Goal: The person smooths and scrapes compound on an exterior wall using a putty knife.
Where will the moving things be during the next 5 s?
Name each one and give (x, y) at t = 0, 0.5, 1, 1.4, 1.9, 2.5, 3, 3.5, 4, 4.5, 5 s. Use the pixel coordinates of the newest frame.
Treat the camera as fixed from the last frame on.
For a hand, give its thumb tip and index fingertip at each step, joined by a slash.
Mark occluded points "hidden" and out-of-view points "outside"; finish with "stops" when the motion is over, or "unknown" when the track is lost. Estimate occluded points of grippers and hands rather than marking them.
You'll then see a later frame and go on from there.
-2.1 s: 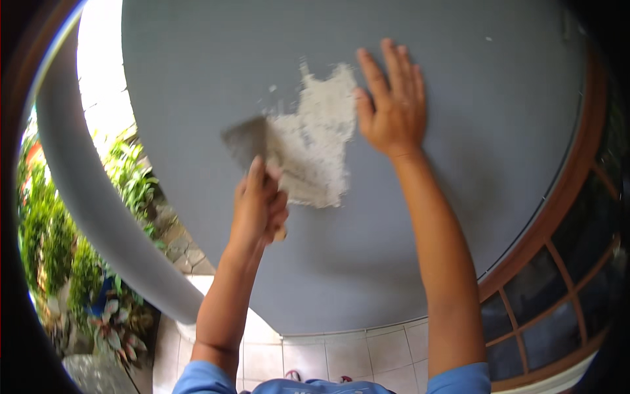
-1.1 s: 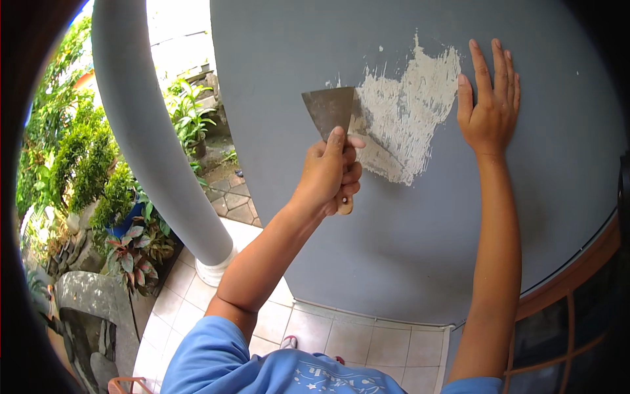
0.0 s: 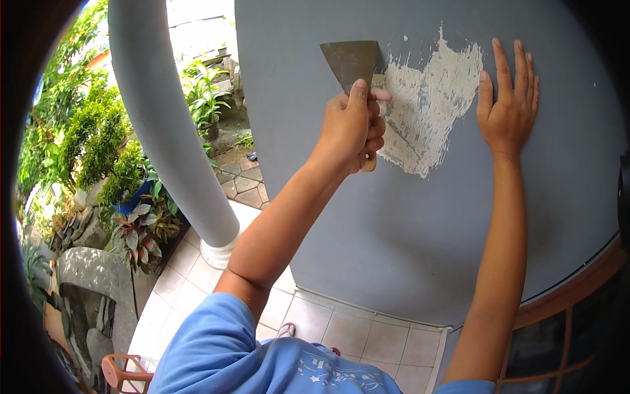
metal putty knife with wooden handle: (355, 79) (372, 92) (386, 130) (400, 113) (397, 97) (393, 118) (380, 186) (425, 186) (420, 197) (404, 175) (409, 183)
left hand: (363, 81)/(383, 105) (379, 98)/(396, 125) (395, 131)/(407, 158) (408, 114)/(423, 139) (406, 101)/(423, 125) (402, 121)/(414, 144) (385, 195)/(396, 210) (413, 190)/(412, 161) (376, 182)/(366, 148) (355, 206)/(337, 151) (356, 208)/(346, 160)

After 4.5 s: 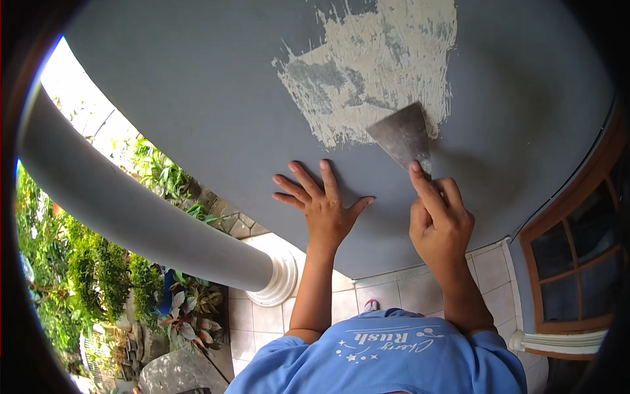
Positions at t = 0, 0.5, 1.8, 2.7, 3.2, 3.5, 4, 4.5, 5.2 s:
metal putty knife with wooden handle: (409, 148) (420, 154) (406, 155) (402, 162) (390, 153) (399, 163) (385, 153) (399, 161) (394, 157)
left hand: (370, 199)/(319, 159) (372, 200)/(334, 162) (352, 208)/(312, 169) (356, 211)/(317, 177) unknown
right hand: (423, 196)/(412, 163) (429, 193)/(436, 155) (420, 195)/(406, 166) (414, 202)/(403, 176) (395, 197)/(388, 168) (407, 204)/(399, 177) (393, 196)/(381, 168) (403, 200)/(395, 174) (400, 201)/(392, 171)

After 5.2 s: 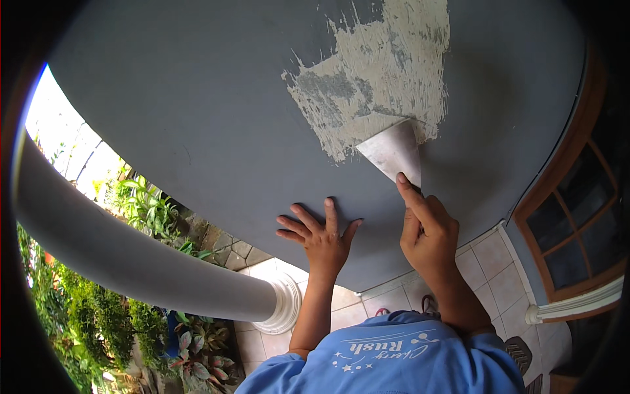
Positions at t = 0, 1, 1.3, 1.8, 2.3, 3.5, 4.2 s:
metal putty knife with wooden handle: (400, 162) (367, 154) (370, 151) (396, 155) (414, 158) (408, 155) (410, 155)
right hand: (411, 204)/(401, 176) (400, 197)/(383, 168) (402, 194)/(383, 169) (425, 200)/(414, 156) (439, 220)/(430, 182) (440, 203)/(433, 171) (441, 202)/(432, 170)

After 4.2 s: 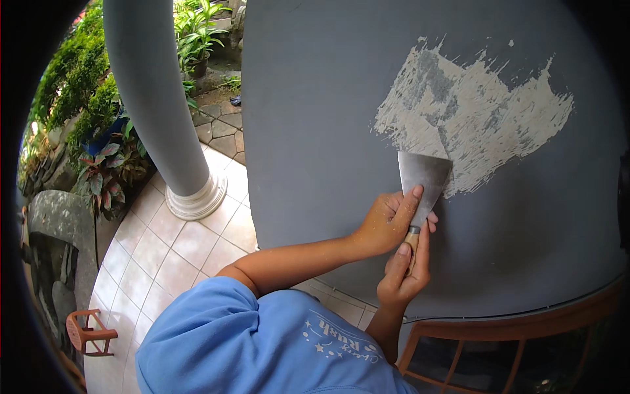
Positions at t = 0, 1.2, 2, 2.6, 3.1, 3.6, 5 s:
metal putty knife with wooden handle: (420, 192) (419, 182) (417, 175) (410, 154) (421, 182) (421, 183) (420, 174)
left hand: (416, 183)/(431, 218) (415, 174)/(435, 213) (413, 168)/(433, 205) (406, 155)/(428, 192) (416, 165)/(435, 200) (419, 172)/(436, 209) (418, 165)/(438, 206)
right hand: (403, 246)/(421, 220) (401, 240)/(422, 212) (401, 232)/(420, 205) (399, 219)/(419, 190) (407, 235)/(425, 205) (406, 236)/(424, 208) (409, 233)/(431, 204)

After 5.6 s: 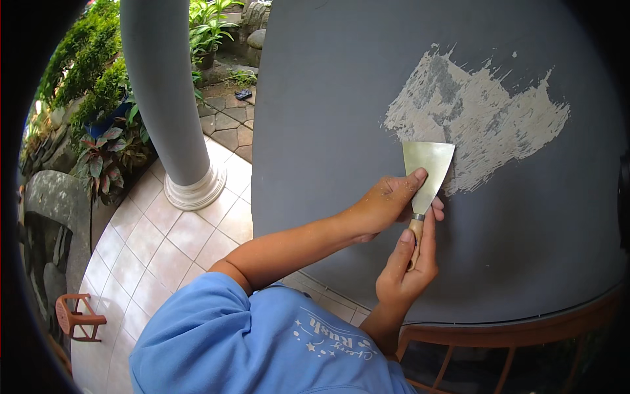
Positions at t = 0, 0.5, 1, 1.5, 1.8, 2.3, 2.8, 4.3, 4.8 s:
metal putty knife with wooden handle: (424, 180) (421, 173) (418, 168) (426, 170) (422, 172) (419, 168) (422, 172) (411, 173) (421, 182)
left hand: (419, 162)/(436, 200) (416, 159)/(434, 199) (412, 154)/(434, 196) (421, 154)/(440, 192) (418, 158)/(435, 197) (417, 160)/(435, 196) (421, 163)/(434, 199) (405, 155)/(423, 190) (416, 160)/(430, 202)
right hand: (407, 223)/(426, 196) (408, 226)/(430, 198) (406, 220)/(431, 193) (409, 219)/(429, 193) (408, 224)/(427, 199) (406, 225)/(422, 202) (404, 226)/(421, 202) (393, 216)/(411, 193) (401, 226)/(421, 202)

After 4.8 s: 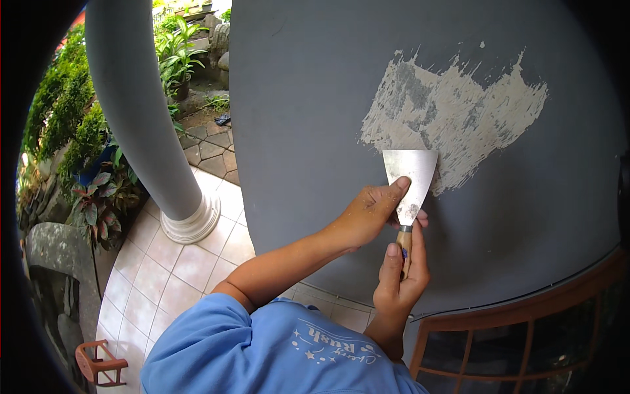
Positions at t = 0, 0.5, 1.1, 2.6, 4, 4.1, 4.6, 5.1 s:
metal putty knife with wooden handle: (408, 189) (390, 175) (432, 177) (429, 126) (416, 123) (416, 120) (411, 138) (437, 108)
left hand: (399, 169)/(420, 206) (385, 158)/(405, 189) (466, 168)/outside (358, 84)/(371, 64) (357, 99)/(369, 60) (356, 96)/(366, 55) (365, 87)/(376, 48) unknown
right hand: (394, 236)/(411, 209) (381, 222)/(398, 196) (415, 235)/(419, 213) (412, 181)/(431, 151) (395, 177)/(416, 141) (399, 174)/(421, 138) (395, 191)/(413, 158) (416, 166)/(440, 127)

